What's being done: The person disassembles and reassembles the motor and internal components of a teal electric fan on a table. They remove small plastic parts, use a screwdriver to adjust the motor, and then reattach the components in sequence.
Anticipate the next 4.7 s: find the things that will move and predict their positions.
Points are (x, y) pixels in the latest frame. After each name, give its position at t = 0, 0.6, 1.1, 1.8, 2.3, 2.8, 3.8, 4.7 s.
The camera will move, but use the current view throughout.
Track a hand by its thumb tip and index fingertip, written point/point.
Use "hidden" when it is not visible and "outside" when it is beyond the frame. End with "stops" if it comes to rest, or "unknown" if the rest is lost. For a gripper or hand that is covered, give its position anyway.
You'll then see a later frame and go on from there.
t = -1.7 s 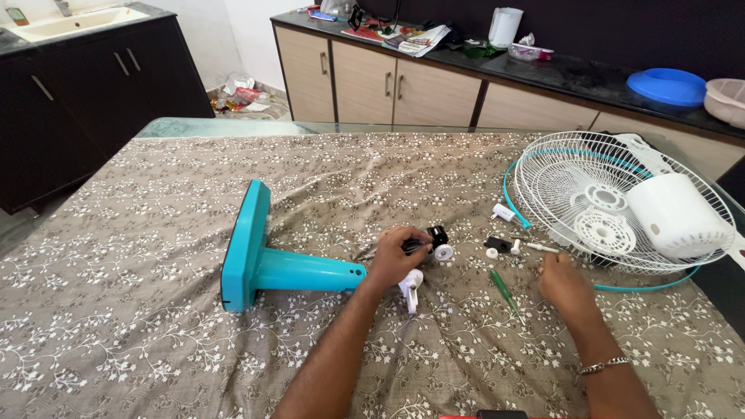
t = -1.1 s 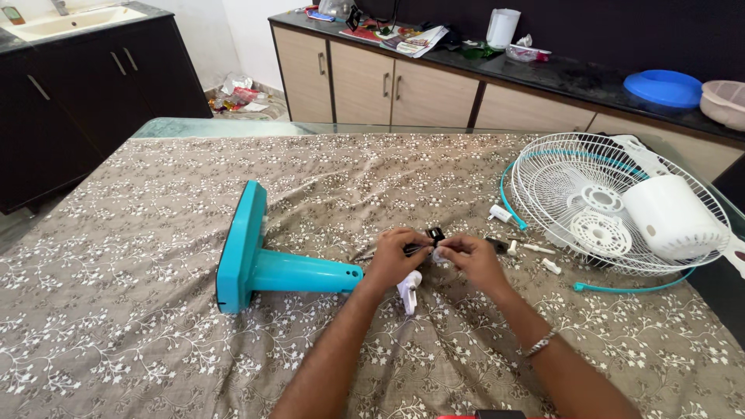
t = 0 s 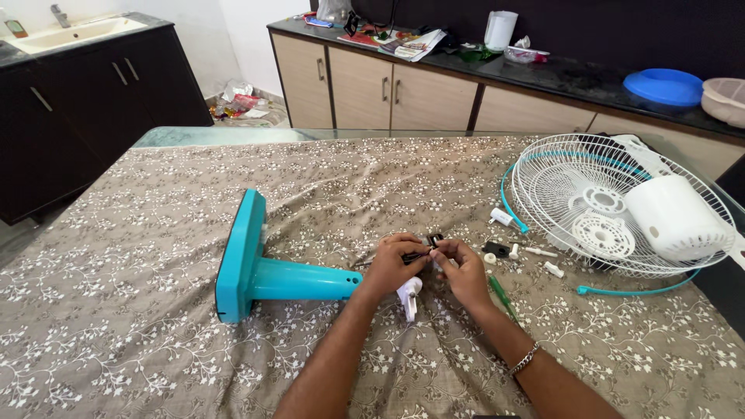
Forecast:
right hand: (436, 254)/(437, 249) (437, 252)/(433, 250) (437, 254)/(445, 256) (445, 273)/(450, 256) (445, 258)/(443, 253) stops

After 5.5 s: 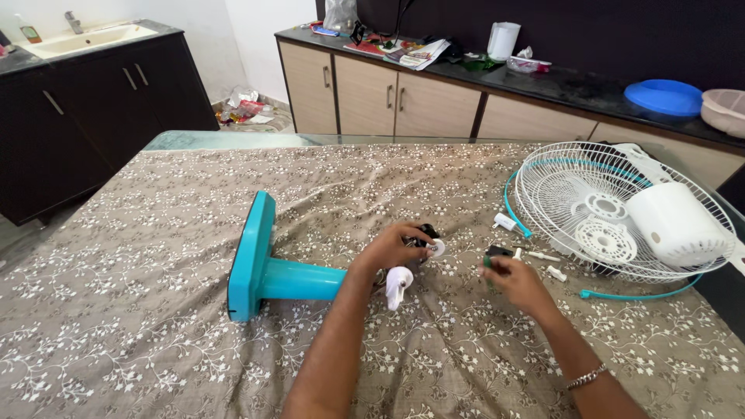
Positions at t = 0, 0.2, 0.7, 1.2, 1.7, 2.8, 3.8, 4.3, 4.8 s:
green screwdriver: (496, 267) (478, 244) (457, 261) (455, 270) (453, 270) (454, 270) (454, 270) (456, 269) (450, 262)
right hand: (487, 275)/(486, 276) (477, 247)/(473, 241) (445, 265)/(462, 258) (443, 274)/(456, 267) (443, 274)/(454, 267) (443, 275)/(454, 266) (443, 274)/(455, 266) (446, 273)/(458, 264) (445, 275)/(443, 262)

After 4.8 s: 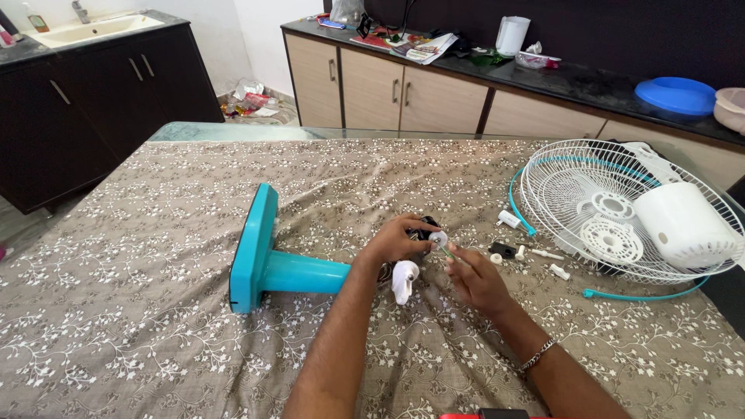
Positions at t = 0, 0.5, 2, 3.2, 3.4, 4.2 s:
right hand: (448, 271)/(447, 258) (452, 264)/(452, 251) (438, 270)/(436, 261) (451, 264)/(445, 260) (453, 261)/(451, 258) (451, 261)/(466, 255)

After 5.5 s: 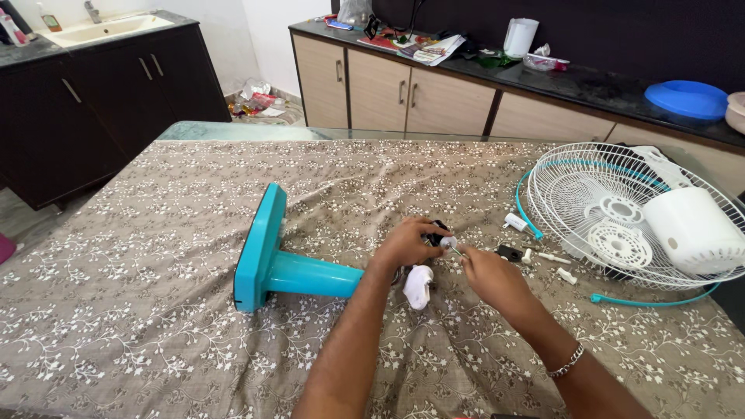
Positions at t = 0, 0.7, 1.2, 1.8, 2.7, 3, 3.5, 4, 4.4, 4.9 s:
fan motor assembly with black gearbox and white bracket: (431, 241) (434, 240) (433, 241) (432, 241) (433, 242) (435, 243) (431, 240) (432, 246) (434, 249) (437, 255)
green screwdriver: (462, 255) (462, 254) (458, 253) (459, 253) (455, 252) (459, 256) (464, 264) (518, 267) (538, 304) (538, 302)
left hand: (445, 256)/(449, 235) (445, 256)/(450, 234) (445, 255)/(450, 235) (443, 258)/(450, 237) (442, 259)/(451, 238) (444, 260)/(452, 239) (441, 257)/(448, 235) (435, 270)/(450, 244) (429, 275)/(448, 238) (431, 279)/(453, 237)
right hand: (464, 261)/(463, 252) (459, 259)/(461, 262) (459, 260)/(465, 257) (459, 254)/(460, 265) (458, 255)/(465, 260) (459, 256)/(457, 266) (458, 253)/(449, 260) (511, 271)/(520, 271) (520, 288)/(536, 278) (461, 276)/(462, 274)

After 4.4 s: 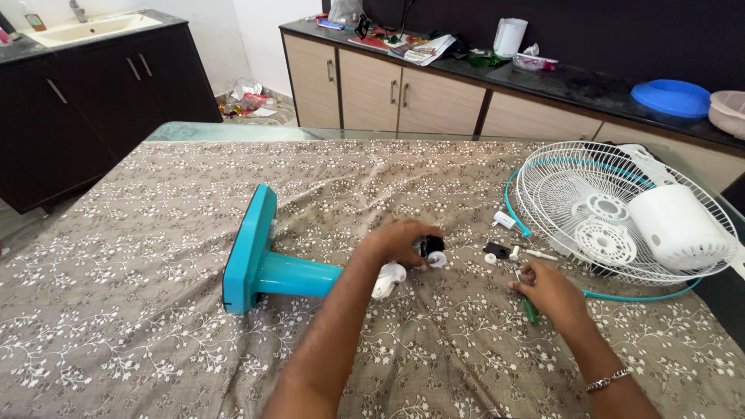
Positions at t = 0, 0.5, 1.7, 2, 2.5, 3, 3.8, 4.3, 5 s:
fan motor assembly with black gearbox and white bracket: (425, 248) (427, 254) (422, 244) (421, 240) (412, 234) (418, 238) (417, 244) (415, 260) (404, 253)
left hand: (420, 274)/(439, 237) (422, 278)/(443, 236) (417, 270)/(433, 224) (416, 262)/(429, 222) (411, 260)/(418, 217) (423, 254)/(430, 218) (416, 253)/(424, 227) (396, 289)/(423, 236) (378, 230)/(366, 221)
right hand: (510, 285)/(525, 275) (452, 274)/(453, 272) (444, 257)/(444, 252) (427, 271)/(446, 236) (429, 257)/(428, 238) (430, 258)/(431, 239) (439, 257)/(448, 228) (427, 277)/(433, 240) (412, 291)/(412, 277)

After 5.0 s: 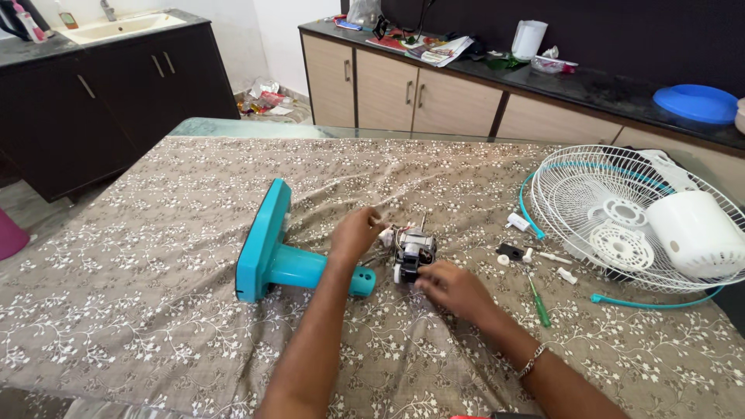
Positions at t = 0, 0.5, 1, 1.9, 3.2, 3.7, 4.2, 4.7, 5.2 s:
fan motor assembly with black gearbox and white bracket: (413, 250) (416, 245) (429, 238) (429, 244) (430, 245) (429, 244) (431, 244) (425, 238) (425, 238)
small white plastic gear: (503, 260) (503, 260) (503, 260) (503, 260) (503, 260) (503, 260) (504, 258) (444, 261) (441, 257)
thin white gear shaft: (554, 257) (554, 257) (554, 257) hidden (545, 249) (544, 243) (507, 254) (460, 267) (460, 255)
left hand: (388, 226)/(376, 217) (436, 275)/(400, 233) (431, 267)/(420, 222) (415, 235)/(411, 227) (412, 240)/(404, 237) (414, 240)/(405, 237) (414, 243)/(405, 238) (444, 262)/(453, 251) (441, 266)/(444, 252)
right hand: (420, 287)/(420, 274) (425, 246)/(426, 226) (440, 241)/(448, 228) (530, 236)/(530, 231) (552, 265)/(559, 251) (546, 256)/(552, 244) (501, 265)/(508, 255) (450, 272)/(451, 259) (465, 269)/(467, 245)

